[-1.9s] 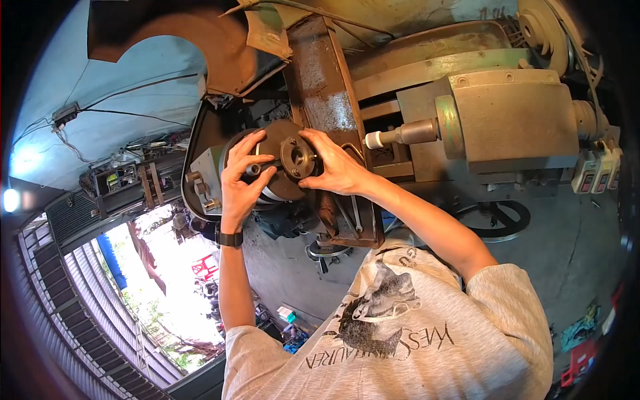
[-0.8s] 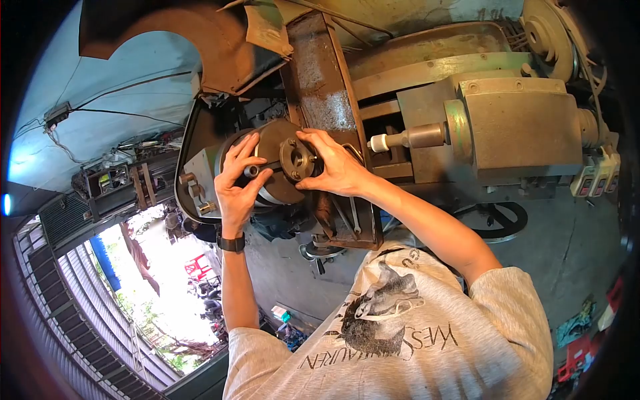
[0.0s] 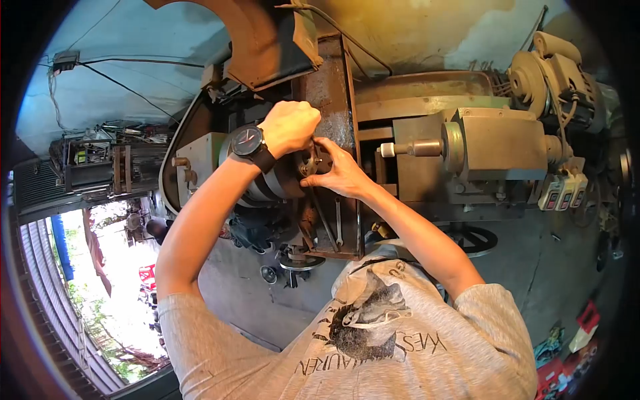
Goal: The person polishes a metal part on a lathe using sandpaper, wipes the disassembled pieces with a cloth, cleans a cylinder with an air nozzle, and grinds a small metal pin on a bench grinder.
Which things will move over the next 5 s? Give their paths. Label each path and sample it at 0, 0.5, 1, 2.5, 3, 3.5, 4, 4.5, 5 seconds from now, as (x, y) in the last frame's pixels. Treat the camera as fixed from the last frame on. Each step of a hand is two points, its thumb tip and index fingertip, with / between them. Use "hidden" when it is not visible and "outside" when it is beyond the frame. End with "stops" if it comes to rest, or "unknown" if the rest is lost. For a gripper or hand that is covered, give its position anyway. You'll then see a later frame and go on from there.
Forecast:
round lathe chuck: (275, 175) (275, 175) (275, 175) (275, 175) (275, 175) (268, 164) (267, 169) (267, 167) (254, 180)
round metal flange part: (312, 162) (319, 162) (304, 144) hidden hidden (303, 157) stops
silver wrench: (338, 222) (338, 222) (338, 222) (338, 222) (335, 228) (332, 211) (324, 194) (300, 181) (311, 182)
left hand: (305, 146)/(302, 130) (307, 142)/(305, 133) (312, 175)/(313, 163) (306, 168)/(304, 147) (278, 166)/(272, 137) (239, 124)/(231, 118) (234, 135)/(235, 140) (233, 137)/(235, 142) (224, 173)/(215, 161)
right hand: (304, 184)/(312, 139) (304, 185)/(312, 140) (311, 179)/(312, 135) (316, 163)/(326, 162) (333, 207)/(341, 205) (335, 209)/(344, 204) (330, 199)/(331, 187) (316, 190)/(309, 166) (319, 192)/(321, 173)

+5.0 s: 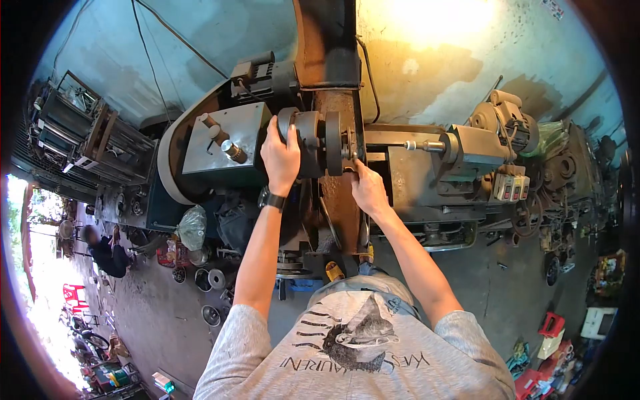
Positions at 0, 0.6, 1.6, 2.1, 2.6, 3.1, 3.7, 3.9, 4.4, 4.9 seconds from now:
round lathe chuck: (312, 144) (313, 145) (313, 144) (314, 144) (314, 144) (308, 144) (287, 149) (300, 145) (292, 147) (298, 149)
silver wrench: (354, 160) (351, 149) (353, 152) (357, 187) (366, 210) stops
dark metal rod: (330, 223) (330, 223) (330, 223) (330, 223) (326, 217) (354, 208) (366, 179) (370, 190) (389, 175) (350, 89)
left hand: (292, 127)/(279, 118) (298, 109)/(280, 107) (297, 111)/(284, 101) (294, 115)/(277, 112) (293, 115)/(277, 111) (301, 104)/(283, 113) (294, 195)/(282, 188) (282, 171)/(266, 161) (287, 173)/(266, 167) (298, 105)/(282, 113)
right hand: (352, 175)/(356, 160) (352, 173)/(353, 158) (356, 171)/(355, 155) (354, 180)/(358, 174) (331, 234)/(339, 233) (357, 212)/(359, 206) (369, 180)/(373, 183) (372, 184)/(376, 189) (393, 166)/(393, 171) (354, 79)/(356, 88)

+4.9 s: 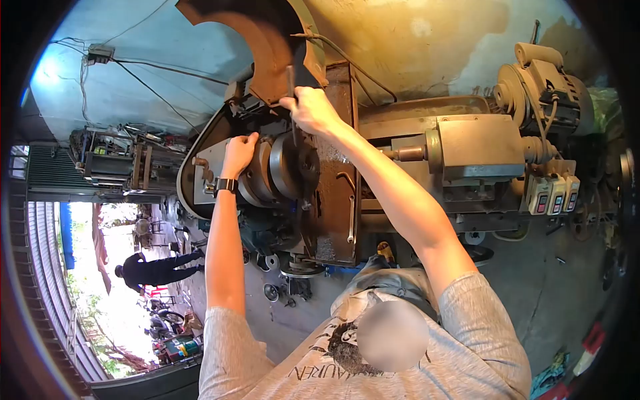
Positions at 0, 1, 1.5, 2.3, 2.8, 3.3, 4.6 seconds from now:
dark metal rod: (293, 105) (299, 94) (317, 88) (292, 106) (319, 97) (325, 94) (304, 96)
left hand: (257, 134)/(251, 141) (250, 141)/(242, 146) (262, 211)/(249, 205) (251, 138)/(244, 143) (272, 211)/(258, 206) (240, 151)/(234, 143) (243, 159)/(235, 157)
right hand: (283, 99)/(296, 104) (290, 86)/(303, 93) (310, 74)/(320, 84) (283, 98)/(300, 97) (313, 85)/(323, 91) (318, 82)/(327, 89) (296, 86)/(309, 93)

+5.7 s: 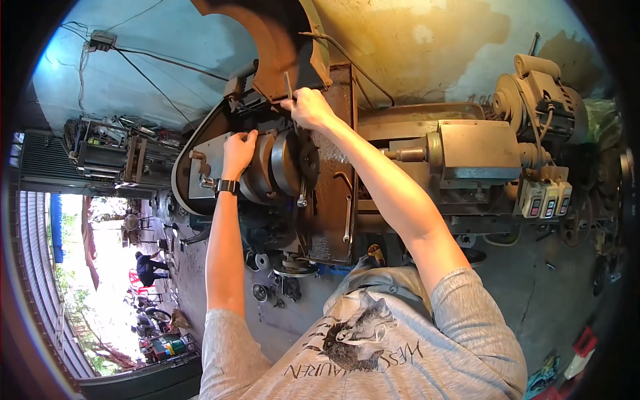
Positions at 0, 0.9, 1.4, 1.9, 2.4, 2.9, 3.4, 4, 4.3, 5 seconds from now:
round lathe chuck: (277, 166) (274, 163) (275, 166) (278, 164) (260, 172) (279, 162) stops
dark metal rod: (292, 103) (312, 91) (321, 85) (339, 203) (333, 224) (343, 224) (353, 214) (351, 218) (345, 219) (344, 199)
left hand: (256, 131)/(249, 135) (245, 172)/(235, 169) (244, 199)/(232, 192) (247, 142)/(239, 143) (245, 200)/(227, 193) (262, 127)/(253, 139) (274, 212)/(262, 203) (258, 131)/(251, 137) (256, 196)/(241, 192) (244, 156)/(236, 151)
right hand: (280, 103)/(294, 105) (304, 84)/(315, 90) (310, 75)/(325, 81) (331, 207)/(331, 205) (328, 223)/(328, 224) (337, 225)/(337, 227) (350, 215)/(349, 215) (348, 218)/(350, 219) (340, 219)/(343, 219) (340, 196)/(340, 200)

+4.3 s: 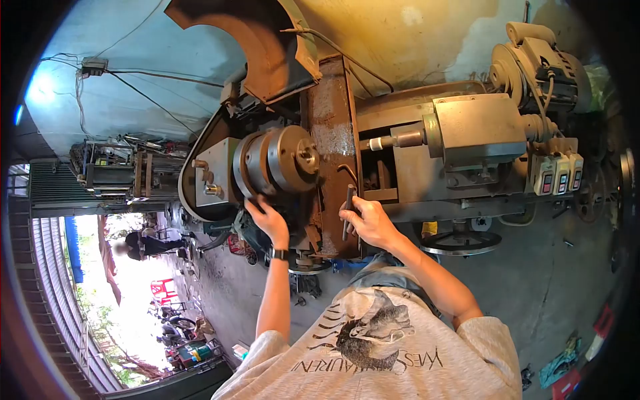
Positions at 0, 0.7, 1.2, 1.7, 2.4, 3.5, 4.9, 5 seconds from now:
silver wrench: (353, 226) (353, 226) (353, 226) (353, 226) (353, 226) (353, 226) (327, 170) (325, 168)
dark metal rod: (348, 212) (343, 192) (301, 91) (299, 81) (324, 85) hidden (323, 233) (323, 233)
left hand: (259, 198)/(245, 195) (242, 159)/(235, 155) (255, 130)/(250, 138) (250, 132)/(245, 139) (254, 188)/(239, 183) (261, 196)/(247, 192) (242, 146)/(237, 144) unknown
right hand: (343, 213)/(347, 212) (339, 189)/(341, 193) (291, 75)/(305, 83) (289, 68)/(304, 75) (317, 71)/(325, 82) (333, 217)/(327, 212) (329, 175)/(332, 163) (326, 170)/(329, 162)

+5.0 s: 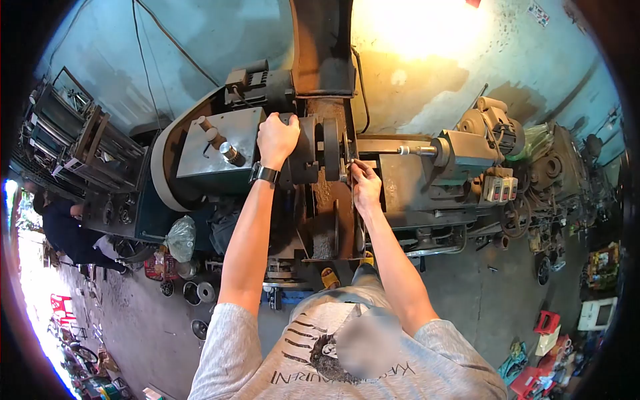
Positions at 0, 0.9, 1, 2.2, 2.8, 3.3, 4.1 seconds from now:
silver wrench: (350, 165) (357, 170) (358, 167) (358, 168) (349, 162) (347, 158) (351, 223)
right hand: (354, 166)/(353, 160) (360, 168)/(358, 163) (361, 164)/(359, 158) (363, 166)/(361, 161) (351, 163)/(349, 156) (348, 163)/(347, 159) (289, 230)/(282, 218)

